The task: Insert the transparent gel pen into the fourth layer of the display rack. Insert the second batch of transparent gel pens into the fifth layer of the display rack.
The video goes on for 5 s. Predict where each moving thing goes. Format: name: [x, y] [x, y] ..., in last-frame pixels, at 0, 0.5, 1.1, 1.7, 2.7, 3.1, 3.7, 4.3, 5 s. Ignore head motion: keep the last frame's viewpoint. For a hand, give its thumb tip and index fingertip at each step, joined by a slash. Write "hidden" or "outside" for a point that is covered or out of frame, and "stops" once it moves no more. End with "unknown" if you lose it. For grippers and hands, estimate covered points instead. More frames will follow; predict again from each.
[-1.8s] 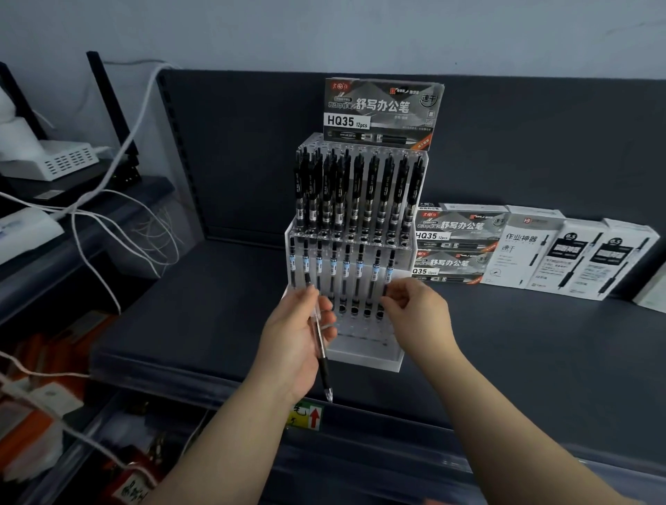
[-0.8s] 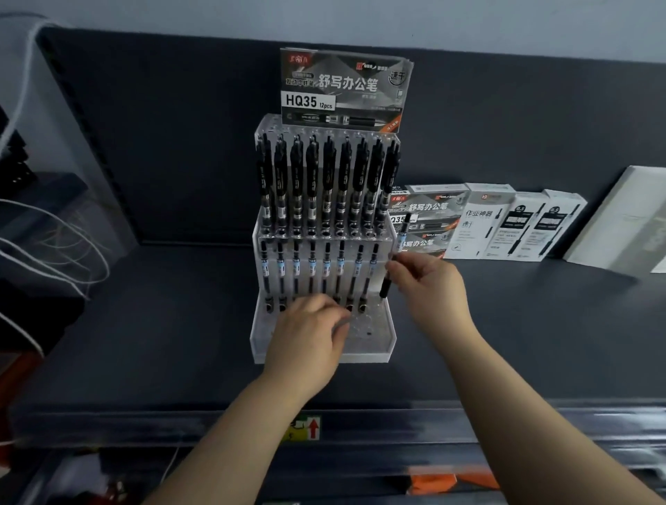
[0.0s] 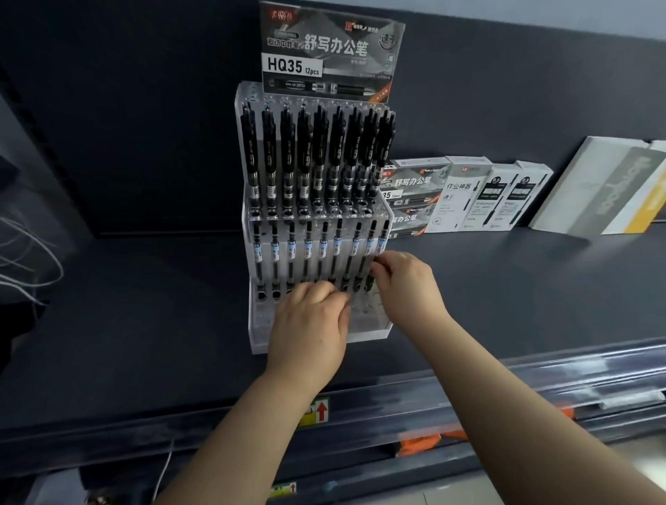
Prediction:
left hand: [344, 314]/[346, 303] [391, 291]/[389, 279] outside outside outside outside outside outside outside
right hand: [377, 260]/[378, 274] [431, 279]/[440, 276] outside outside outside outside outside outside outside

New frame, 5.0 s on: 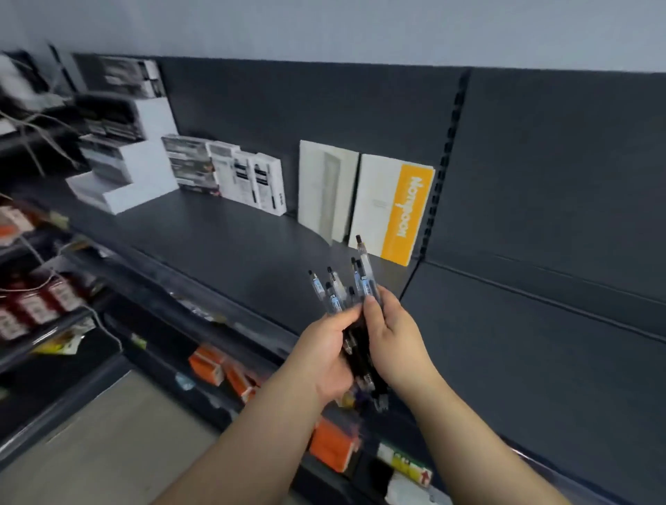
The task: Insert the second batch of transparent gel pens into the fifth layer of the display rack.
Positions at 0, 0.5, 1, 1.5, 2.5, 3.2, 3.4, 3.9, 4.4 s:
bunch of transparent gel pens: [354, 318] [128, 292] [57, 242] [3, 210] [45, 173] [51, 171] stops
transparent gel pen: hidden hidden hidden [18, 176] [57, 140] [71, 153] [70, 153] [58, 148] [58, 148]
left hand: [365, 304]/[380, 299] [136, 275]/[154, 267] [59, 224]/[70, 219] [10, 196]/[13, 194] [51, 161]/[56, 162] [57, 161]/[65, 161] stops
right hand: [368, 293]/[351, 284] [137, 265]/[132, 258] [55, 212]/[55, 223] [37, 183]/[20, 190] [71, 145]/[67, 140] [79, 159]/[86, 160] [78, 159]/[85, 161] [68, 158]/[71, 155] [54, 167]/[53, 167]

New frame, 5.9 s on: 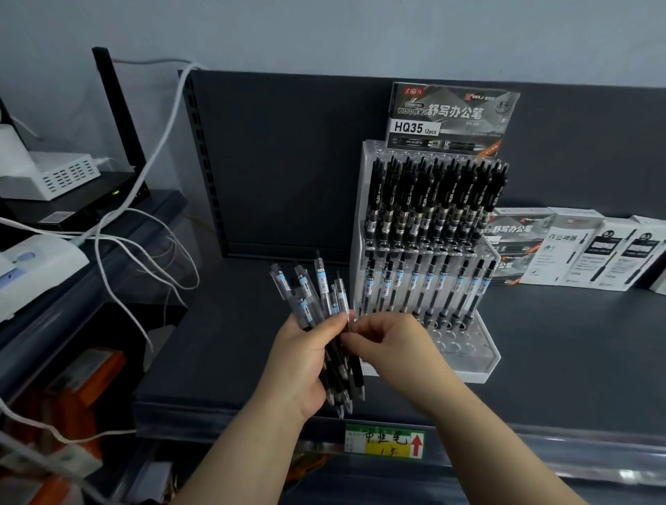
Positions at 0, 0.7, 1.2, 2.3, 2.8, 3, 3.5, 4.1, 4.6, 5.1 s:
bunch of transparent gel pens: [323, 335] [321, 335] [322, 334] [330, 340] [329, 344] [338, 347] [363, 345] [374, 360] [369, 355] [387, 349]
transparent gel pen: [349, 331] [397, 295] [397, 297] [397, 295] [397, 295] [397, 295] hidden hidden hidden hidden
transparent gel pen: hidden hidden hidden [424, 285] [412, 297] [412, 297] [417, 295] hidden hidden hidden
transparent gel pen: hidden hidden hidden hidden hidden hidden hidden [454, 307] [433, 298] [444, 293]
left hand: [347, 313]/[349, 305] [345, 317]/[342, 311] [349, 315]/[345, 308] [356, 321]/[356, 316] [357, 327]/[352, 316] [369, 330]/[360, 317] [390, 326]/[383, 314] [403, 331]/[390, 319] [385, 327]/[382, 320] [408, 321]/[405, 311]
right hand: [341, 333]/[341, 342] [390, 298]/[394, 301] [385, 308]/[398, 310] [420, 279]/[421, 282] [407, 302]/[410, 309] [408, 301]/[411, 308] [421, 305]/[421, 304] [444, 289]/[441, 309] [432, 300]/[422, 303] [423, 324]/[422, 333]

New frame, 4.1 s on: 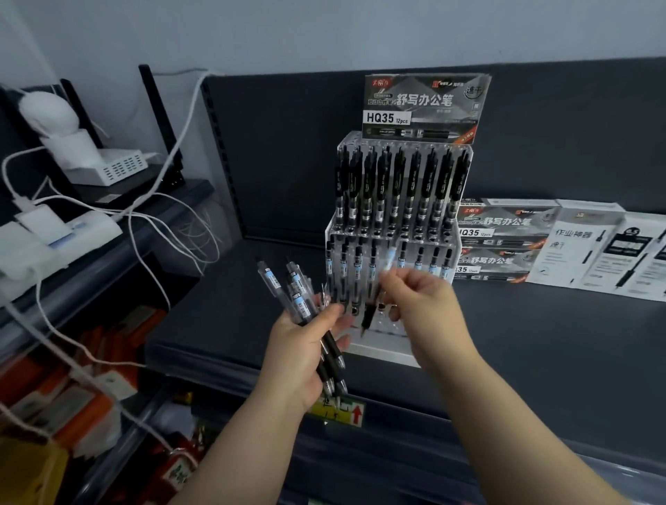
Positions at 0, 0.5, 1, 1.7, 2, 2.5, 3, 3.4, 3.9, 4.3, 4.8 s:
bunch of transparent gel pens: [311, 328] [313, 325] [328, 321] [329, 316] [324, 324] [324, 327] [326, 329] [329, 333] [339, 338] stops
transparent gel pen: hidden hidden hidden [375, 309] [410, 270] [402, 274] [398, 281] [398, 281] [401, 275] hidden hidden
transparent gel pen: hidden hidden hidden hidden hidden hidden hidden hidden hidden [403, 296] [415, 285]
left hand: [340, 305]/[336, 296] [330, 302]/[332, 296] [350, 298]/[353, 290] [356, 296]/[351, 289] [333, 291]/[344, 297] [345, 300]/[347, 300] [349, 305]/[350, 301] [352, 310]/[352, 305] [365, 317]/[365, 310] [366, 314]/[366, 311] [344, 299]/[360, 308]
right hand: [382, 271]/[377, 289] [388, 284]/[382, 286] [362, 302]/[358, 309] [368, 308]/[365, 313] [408, 264]/[407, 257] [406, 270]/[403, 265] [400, 286]/[401, 282] [400, 289]/[401, 304] [377, 299]/[374, 307] [405, 279]/[398, 292] [419, 284]/[417, 301]

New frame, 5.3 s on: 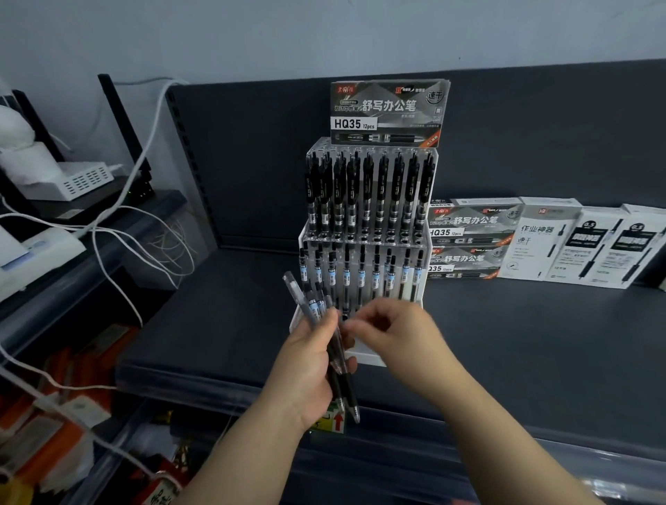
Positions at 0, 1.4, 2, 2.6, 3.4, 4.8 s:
bunch of transparent gel pens: [328, 344] [325, 333] [344, 326] [341, 316] [336, 321] hidden
left hand: [337, 307]/[350, 308] [334, 306]/[349, 310] [352, 300]/[371, 306] [345, 281]/[367, 290] [344, 298]/[360, 286] [250, 302]/[259, 299]
right hand: [345, 321]/[352, 329] [399, 298]/[401, 298] [349, 338]/[349, 338] [422, 284]/[414, 276] [417, 293]/[421, 297] [296, 296]/[307, 294]

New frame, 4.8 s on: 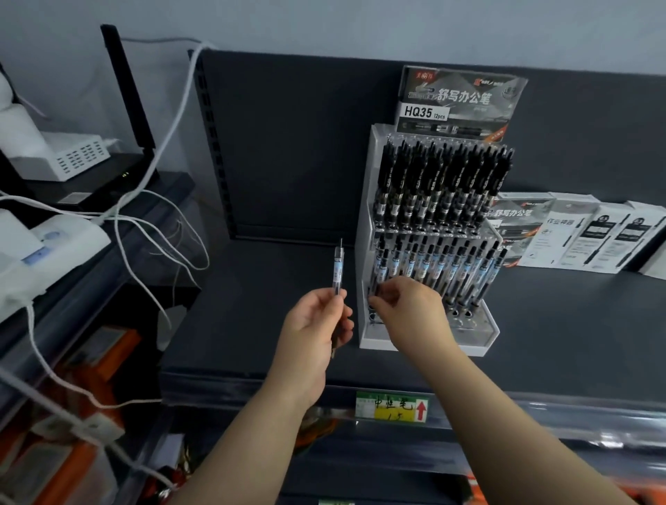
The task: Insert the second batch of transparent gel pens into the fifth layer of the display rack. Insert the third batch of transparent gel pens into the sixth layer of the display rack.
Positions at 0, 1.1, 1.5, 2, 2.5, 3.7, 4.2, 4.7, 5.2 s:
transparent gel pen: [337, 292] [408, 267] [393, 285] hidden hidden hidden hidden hidden hidden
left hand: [341, 298]/[351, 295] [371, 309]/[367, 300] [372, 309]/[367, 305] [406, 262]/[417, 267] outside outside outside outside outside
right hand: [372, 290]/[378, 287] [407, 263]/[404, 263] [393, 287]/[390, 290] [439, 295]/[437, 288] outside outside outside outside outside

